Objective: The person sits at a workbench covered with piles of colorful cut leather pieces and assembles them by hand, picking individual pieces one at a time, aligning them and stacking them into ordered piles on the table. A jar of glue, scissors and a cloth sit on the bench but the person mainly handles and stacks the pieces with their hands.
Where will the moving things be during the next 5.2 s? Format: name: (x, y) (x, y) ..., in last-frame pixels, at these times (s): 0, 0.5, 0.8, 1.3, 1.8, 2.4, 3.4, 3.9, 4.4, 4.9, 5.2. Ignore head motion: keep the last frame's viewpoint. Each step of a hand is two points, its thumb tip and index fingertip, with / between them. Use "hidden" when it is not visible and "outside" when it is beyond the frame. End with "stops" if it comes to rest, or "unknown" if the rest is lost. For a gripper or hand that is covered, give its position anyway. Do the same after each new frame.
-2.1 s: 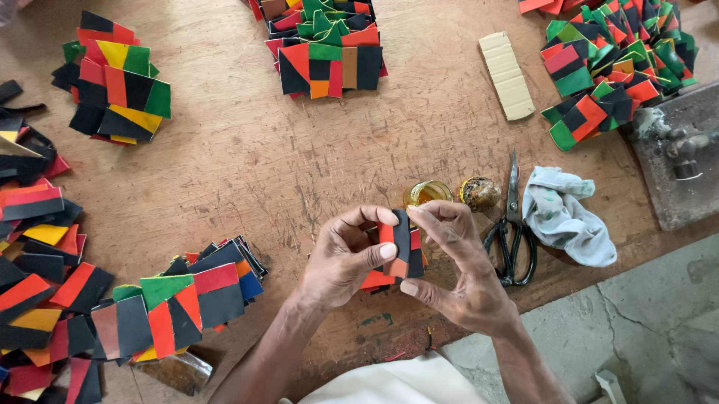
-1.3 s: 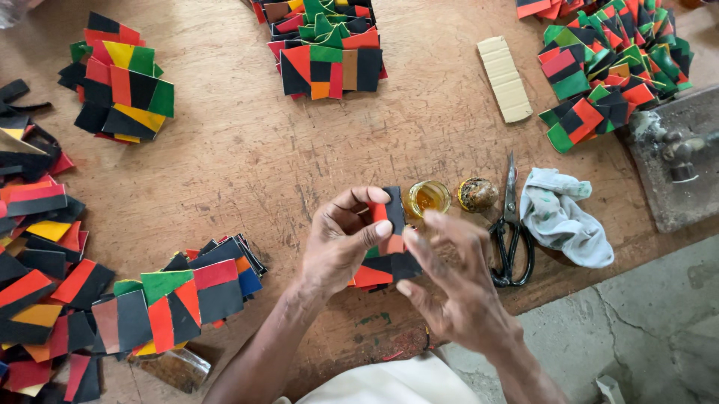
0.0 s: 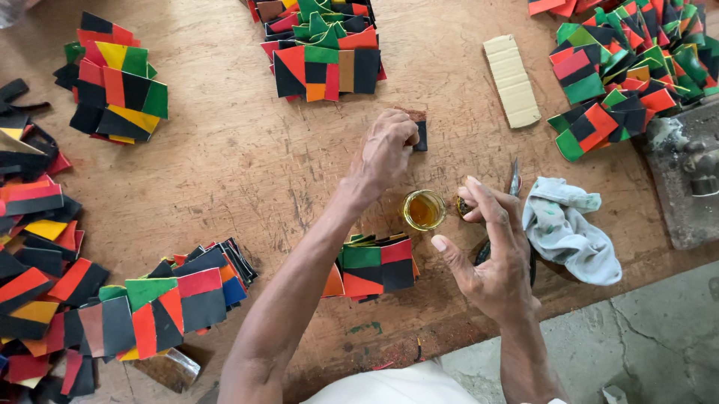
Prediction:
red, yellow, black and green patchwork leather piece: (377, 268) (377, 268) (377, 268) (362, 269) (384, 282) (374, 251) (380, 237) (375, 228) (378, 222) (401, 250) (415, 303)
left hand: (412, 144)/(416, 139) (414, 153)/(425, 136) (387, 181)/(410, 151) (340, 276)/(339, 242) (375, 300)/(359, 241) (370, 251)/(363, 232) (384, 244)/(389, 214) (381, 231)/(382, 202) (381, 228)/(380, 197) (395, 260)/(381, 244) (418, 358)/(398, 311)
right hand: (436, 238)/(472, 180) (421, 246)/(455, 169) (419, 223)/(456, 156) (377, 288)/(367, 230) (414, 287)/(447, 219) (429, 239)/(431, 204) (400, 284)/(415, 211) (392, 279)/(402, 237) (391, 290)/(399, 253) (414, 286)/(467, 172) (422, 279)/(449, 189)

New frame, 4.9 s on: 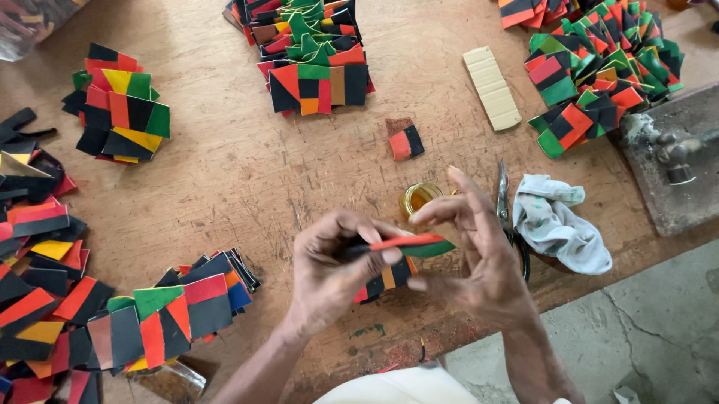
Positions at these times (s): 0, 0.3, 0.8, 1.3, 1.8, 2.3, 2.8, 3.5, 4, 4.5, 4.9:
red, yellow, black and green patchwork leather piece: (399, 246) (415, 293) (393, 147) (393, 145) (385, 136) stops
large stack of long patchwork leather strips: (163, 314) (163, 314) (163, 314) (163, 314) (163, 314) (163, 314) (206, 301) (197, 264) (165, 232) (148, 237) (148, 237)
left hand: (393, 256)/(379, 241) (421, 341)/(399, 300) (383, 174)/(403, 139) (385, 170)/(395, 140) (272, 221)/(280, 177) outside/(140, 388) (224, 361)/(155, 342) (223, 325)/(168, 297) (202, 297)/(145, 262) (259, 339)/(240, 322) (387, 308)/(368, 233)
right hand: (413, 281)/(456, 169) (420, 274)/(440, 186) (464, 179)/(504, 109) (474, 184)/(512, 118) (383, 263)/(404, 174) (307, 311)/(311, 228) (292, 299)/(276, 254) (290, 271)/(280, 230) (259, 246)/(255, 194) (323, 288)/(341, 207) (441, 232)/(508, 166)

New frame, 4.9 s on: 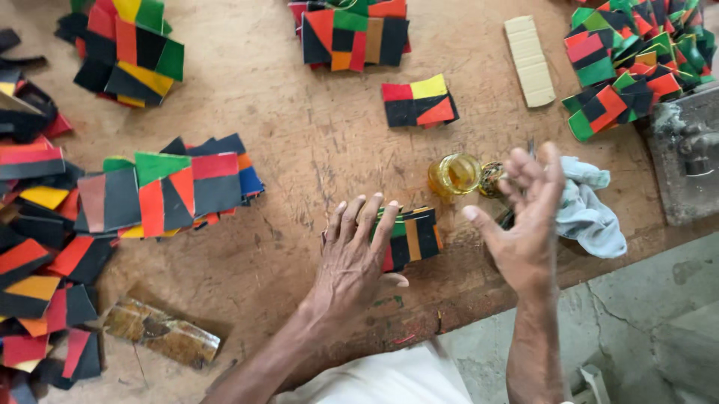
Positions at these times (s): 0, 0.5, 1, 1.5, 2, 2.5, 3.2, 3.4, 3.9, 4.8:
small orange and black leather piece: (352, 241) (352, 241) (352, 241) (352, 241) (352, 241) (348, 242) (349, 250) (366, 231) (389, 216) (386, 206)
left hand: (404, 281)/(394, 203) (362, 262)/(399, 202) (384, 273)/(400, 180) (354, 287)/(350, 187) (344, 273)/(353, 194) (344, 259)/(337, 214) (329, 253)/(326, 245) (355, 245)/(353, 224) (382, 223)/(381, 196) (378, 213)/(373, 183)
right hand: (466, 208)/(549, 143) (433, 196)/(489, 134) (434, 201)/(491, 133) (441, 240)/(452, 172) (410, 254)/(370, 180) (440, 252)/(445, 184) (452, 213)/(450, 180) (471, 221)/(467, 187) (418, 273)/(428, 217) (410, 260)/(412, 223)

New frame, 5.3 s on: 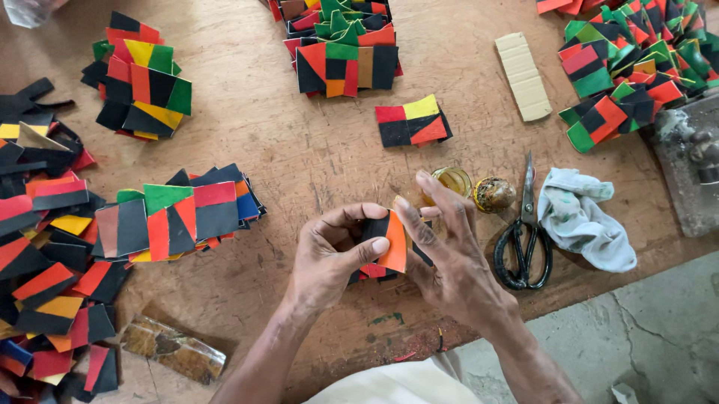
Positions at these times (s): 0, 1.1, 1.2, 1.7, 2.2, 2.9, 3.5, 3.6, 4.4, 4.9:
small orange and black leather piece: (384, 240) (417, 155) (418, 132) (417, 123) stops
patchwork leather piece with brown stripe: (397, 249) (397, 249) (397, 249) (397, 249) (397, 249) (413, 266) (495, 245) (495, 245) (443, 243) (382, 232)
left hand: (384, 242)/(382, 211) (417, 193)/(413, 152) (422, 164)/(419, 126) (419, 158)/(419, 119) (360, 203)/(357, 174) (398, 276)/(392, 245) (395, 268)/(402, 252) (405, 273)/(412, 257) (434, 249)/(437, 224) (368, 219)/(367, 193)
right hand: (405, 253)/(400, 207) (491, 246)/(554, 202) (492, 253)/(555, 208) (488, 251)/(540, 205) (392, 284)/(383, 216) (415, 286)/(431, 219) (507, 261)/(546, 209) (514, 257)/(573, 205) (482, 273)/(525, 203) (465, 232)/(459, 193)

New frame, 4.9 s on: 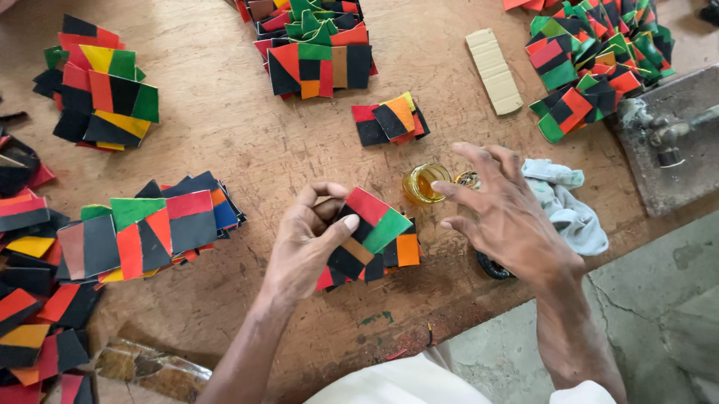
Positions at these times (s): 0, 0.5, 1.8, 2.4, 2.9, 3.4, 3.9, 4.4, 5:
patchwork leather piece with brown stripe: (366, 232) (360, 220) (361, 228) (375, 247) (372, 235) (400, 231) (395, 116) (387, 120) (380, 125)
left hand: (351, 221)/(349, 194) (343, 228)/(352, 209) (375, 244)/(357, 213) (388, 265)/(374, 232) (374, 238)/(357, 205) (395, 270)/(385, 231) (397, 150)/(389, 112) (383, 162)/(382, 132) (344, 298)/(330, 233)
right hand: (448, 227)/(440, 189) (447, 220)/(438, 190) (398, 285)/(389, 251) (404, 264)/(388, 209) (406, 286)/(442, 216) (436, 238)/(481, 174) (485, 238)/(526, 192) (455, 249)/(481, 196) (443, 245)/(434, 202)

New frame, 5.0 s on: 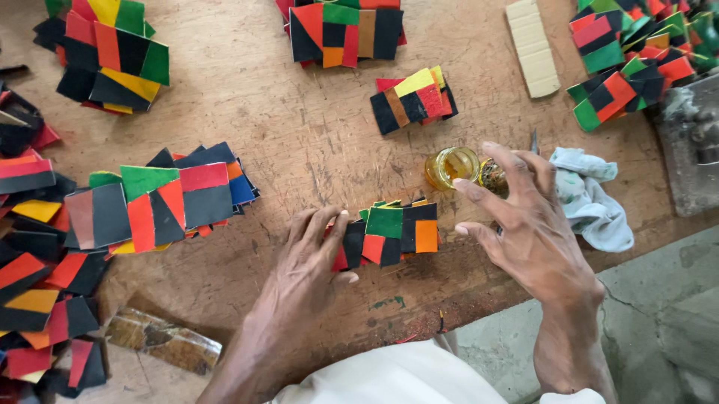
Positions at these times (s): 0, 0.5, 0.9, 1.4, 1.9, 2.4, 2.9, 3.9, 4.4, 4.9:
small red and black leather piece: (347, 247) (346, 246) (341, 256) (348, 247) (372, 241) (373, 227) (371, 207) (418, 95) stops
left hand: (356, 280)/(345, 213) (352, 271)/(344, 219) (346, 261)/(336, 249) (347, 240)/(339, 220) (368, 238)/(367, 214) (370, 221)/(367, 200) (365, 200)/(356, 172) (392, 122)/(414, 109) (373, 227)/(367, 200) (379, 243)/(373, 223)
right hand: (463, 233)/(458, 188) (450, 208)/(457, 179) (476, 224)/(478, 192) (410, 306)/(418, 230) (391, 285)/(393, 240) (387, 294)/(388, 257) (390, 294)/(396, 251) (410, 269)/(426, 201) (397, 266)/(400, 187) (465, 223)/(473, 169)

